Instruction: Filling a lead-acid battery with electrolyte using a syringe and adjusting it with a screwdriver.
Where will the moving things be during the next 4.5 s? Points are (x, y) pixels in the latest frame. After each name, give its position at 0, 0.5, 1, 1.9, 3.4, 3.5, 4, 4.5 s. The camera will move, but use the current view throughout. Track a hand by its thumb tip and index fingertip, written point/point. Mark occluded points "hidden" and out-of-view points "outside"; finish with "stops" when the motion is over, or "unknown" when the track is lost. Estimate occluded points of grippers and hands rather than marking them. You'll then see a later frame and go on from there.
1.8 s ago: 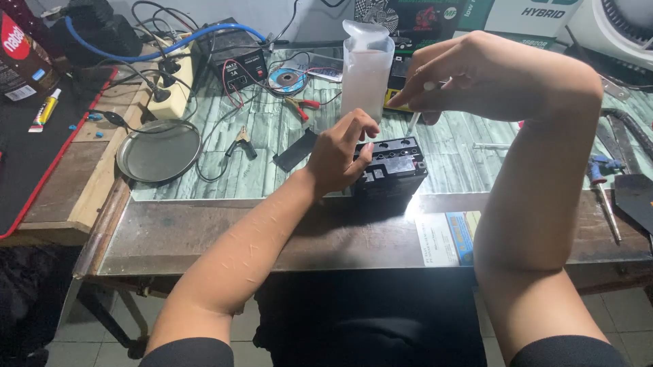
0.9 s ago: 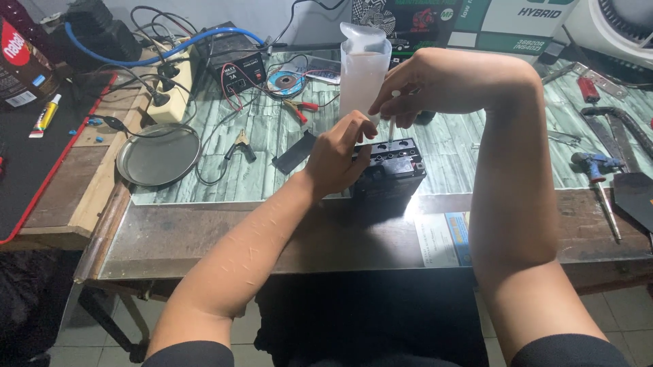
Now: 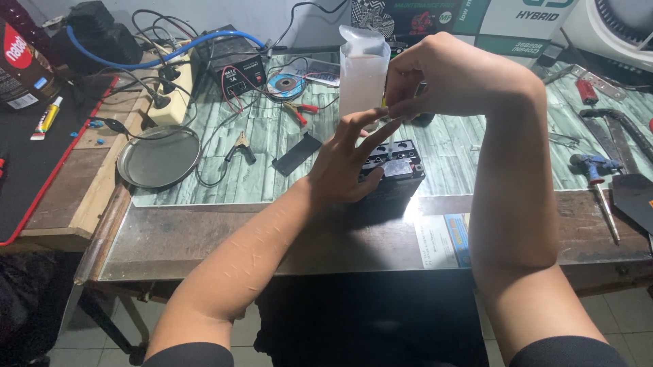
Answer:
thin clear plastic syringe: (393, 127) (392, 128) (393, 126) (393, 114) (398, 106) stops
right hand: (394, 118)/(398, 113) (393, 118)/(401, 117) (391, 115)/(406, 108) (409, 94)/(422, 89) (412, 73)/(417, 70) (416, 69)/(416, 71) (399, 83)/(414, 69) (389, 110)/(428, 112)

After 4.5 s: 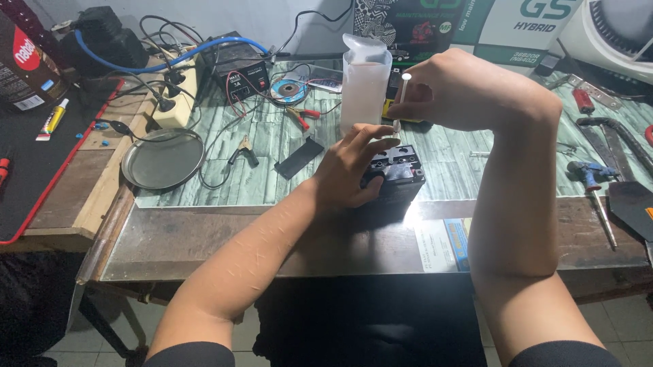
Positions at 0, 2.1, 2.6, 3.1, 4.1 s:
thin clear plastic syringe: (399, 110) (409, 39) (401, 44) (444, 42) (424, 130)
left hand: (382, 175)/(394, 143) (378, 174)/(375, 156) (377, 176)/(375, 157) (381, 179)/(379, 158) (382, 176)/(377, 153)
right hand: (392, 115)/(429, 118) outside/(464, 27) outside/(446, 21) (460, 15)/outside (434, 115)/(409, 117)

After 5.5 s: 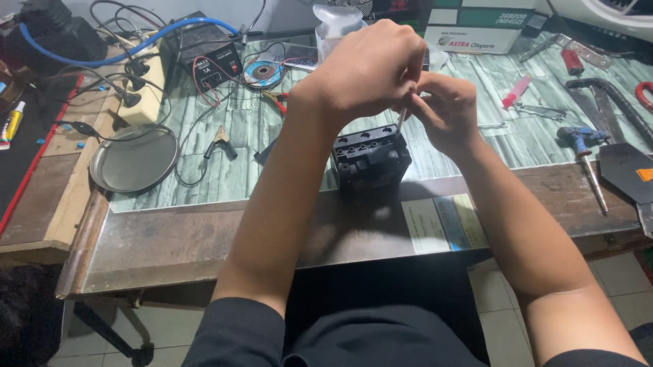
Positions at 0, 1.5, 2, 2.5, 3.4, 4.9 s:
thin clear plastic syringe: (405, 110) (408, 102) (410, 102) (410, 103) (409, 102) (410, 97)
left hand: (405, 79)/(406, 88) (400, 64)/(412, 56) (409, 41)/(418, 46) (410, 33)/(418, 43) (422, 19)/(427, 33) (431, 56)/(420, 43)

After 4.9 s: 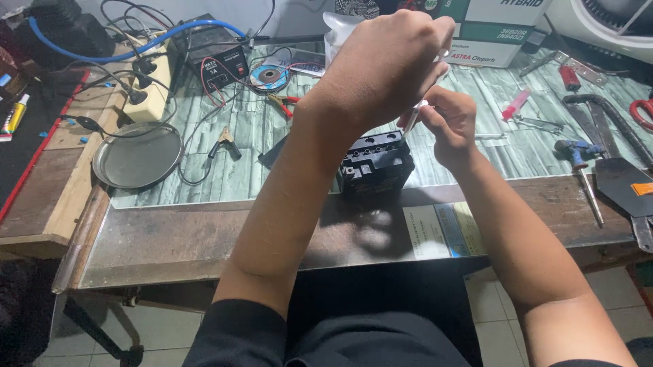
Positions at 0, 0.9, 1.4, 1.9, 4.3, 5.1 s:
thin clear plastic syringe: (418, 105) (421, 101) (422, 97) (425, 96) (358, 13) (419, 94)
left hand: (440, 66)/(430, 53) (433, 59)/(422, 53) (458, 21)/(460, 65) (463, 13)/(453, 73) outside/(407, 4) (467, 58)/(461, 70)
right hand: (422, 105)/(407, 112) (456, 91)/(431, 93) (422, 97)/(405, 108) (426, 87)/(411, 110) (442, 80)/(404, 98) (407, 108)/(412, 111)

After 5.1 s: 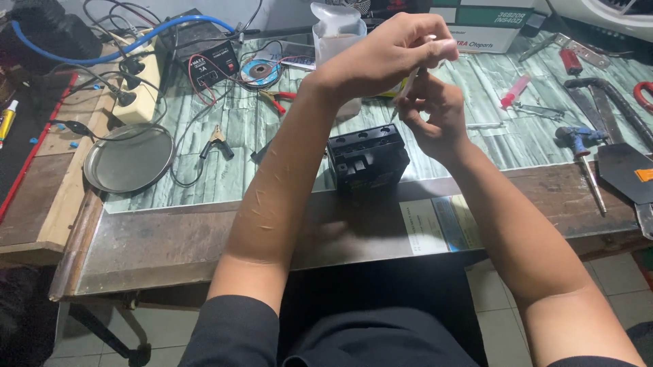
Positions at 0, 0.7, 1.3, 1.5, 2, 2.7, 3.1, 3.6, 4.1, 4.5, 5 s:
thin clear plastic syringe: (408, 86) (384, 105) (386, 104) (389, 102) (391, 96) (392, 93) (392, 91) (392, 90) (393, 90) (397, 91) (397, 86)
left hand: (455, 46)/(451, 59) (380, 81)/(390, 79) (379, 78)/(398, 79) (383, 72)/(402, 77) (395, 62)/(411, 63) (390, 42)/(410, 43) (396, 29)/(406, 28) (401, 39)/(411, 35) (428, 26)/(433, 31) (424, 21)/(425, 79) (424, 15)/(430, 73)
right hand: (398, 100)/(402, 103) (383, 125)/(391, 132) (380, 115)/(391, 120) (381, 114)/(391, 121) (381, 113)/(392, 121) (380, 114)/(394, 123) (378, 116)/(394, 123) (378, 117)/(392, 124) (382, 116)/(396, 124) (386, 121)/(392, 123) (387, 117)/(391, 123)

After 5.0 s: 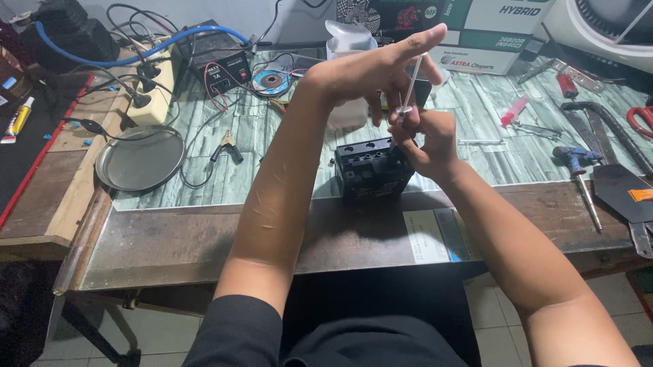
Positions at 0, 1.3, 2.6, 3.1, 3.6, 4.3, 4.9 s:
thin clear plastic syringe: (407, 98) hidden hidden hidden (412, 98) (397, 115) (393, 120)
right hand: (395, 128)/(398, 133) (434, 108)/(395, 120) (426, 111)/(388, 126) (410, 109)/(411, 101) (398, 115)/(400, 118) (390, 136)/(393, 144) (382, 132)/(394, 141)

